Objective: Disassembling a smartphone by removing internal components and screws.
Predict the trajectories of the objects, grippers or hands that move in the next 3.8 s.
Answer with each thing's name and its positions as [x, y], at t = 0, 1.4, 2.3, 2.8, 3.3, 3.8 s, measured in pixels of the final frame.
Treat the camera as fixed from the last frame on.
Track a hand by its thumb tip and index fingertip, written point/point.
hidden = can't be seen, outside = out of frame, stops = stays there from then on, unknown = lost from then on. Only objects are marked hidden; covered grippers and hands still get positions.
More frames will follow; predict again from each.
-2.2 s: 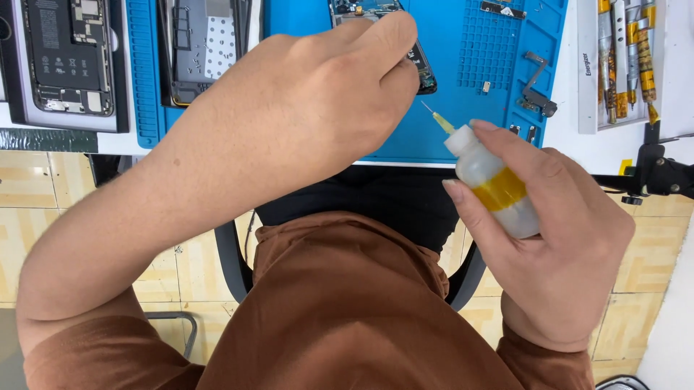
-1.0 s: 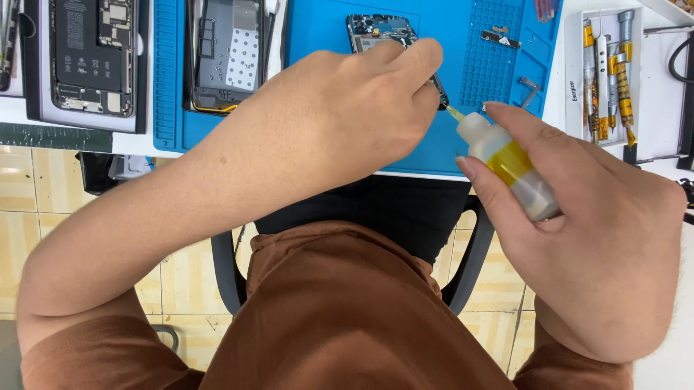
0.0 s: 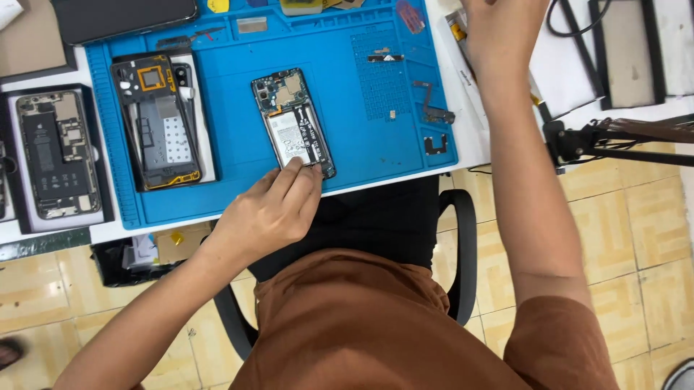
opened smartphone with exposed board and white battery: [293, 125] [308, 114] stops
left hand: [312, 181]/[311, 177] [321, 171]/[325, 164] [322, 174]/[325, 166] [320, 175]/[326, 168] [320, 174]/[328, 169] [324, 171]/[327, 168]
right hand: [458, 3]/outside [343, 184]/[336, 176] stops

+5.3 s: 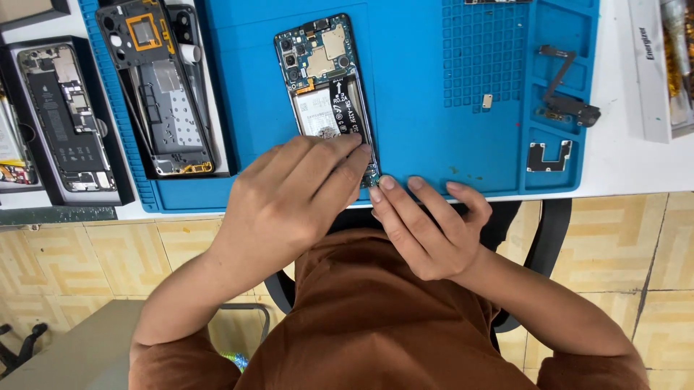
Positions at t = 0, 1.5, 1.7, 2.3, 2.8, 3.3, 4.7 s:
precision screwdriver wrapped in yellow tape: hidden outside outside [432, 143] [367, 155] [354, 176] [337, 159]
opened smartphone with exposed board and white battery: [327, 104] [368, 153] [335, 136] [256, 118] [245, 106] [241, 120] [234, 87]
left hand: [359, 160]/[364, 151] [373, 189]/[378, 169] [340, 308]/[356, 295] [343, 186]/[332, 154] [323, 158]/[321, 147] [314, 161]/[313, 153] [311, 142]/[310, 135]
right hand: [379, 195]/[375, 193] outside outside [397, 143]/[491, 109] [345, 156]/[378, 142] [343, 171]/[336, 179] [365, 167]/[339, 156]

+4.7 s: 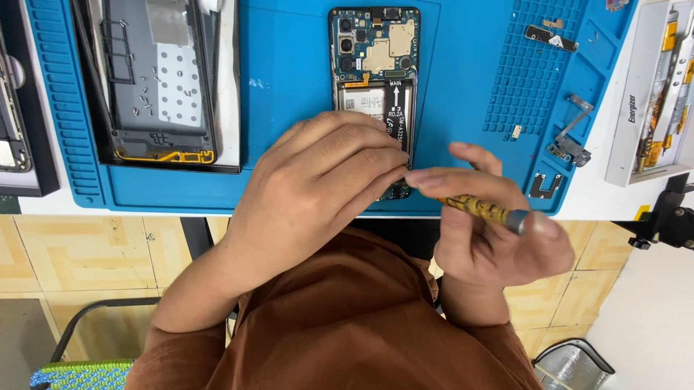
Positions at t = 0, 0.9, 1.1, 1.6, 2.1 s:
precision screwdriver wrapped in yellow tape: [475, 207] [499, 191] [524, 178] [541, 188] [529, 202]
opened smartphone with exposed board and white battery: [374, 103] [382, 121] [383, 120] [366, 145] [356, 173]
left hand: [404, 170]/[403, 161] [408, 181]/[407, 168] [411, 181]/[411, 166] [409, 216]/[410, 197] [408, 231]/[408, 225]
right hand: [455, 203]/[534, 222] [464, 185]/[576, 187] [488, 171]/[628, 160] [511, 181]/[647, 176] [501, 183]/[642, 201]

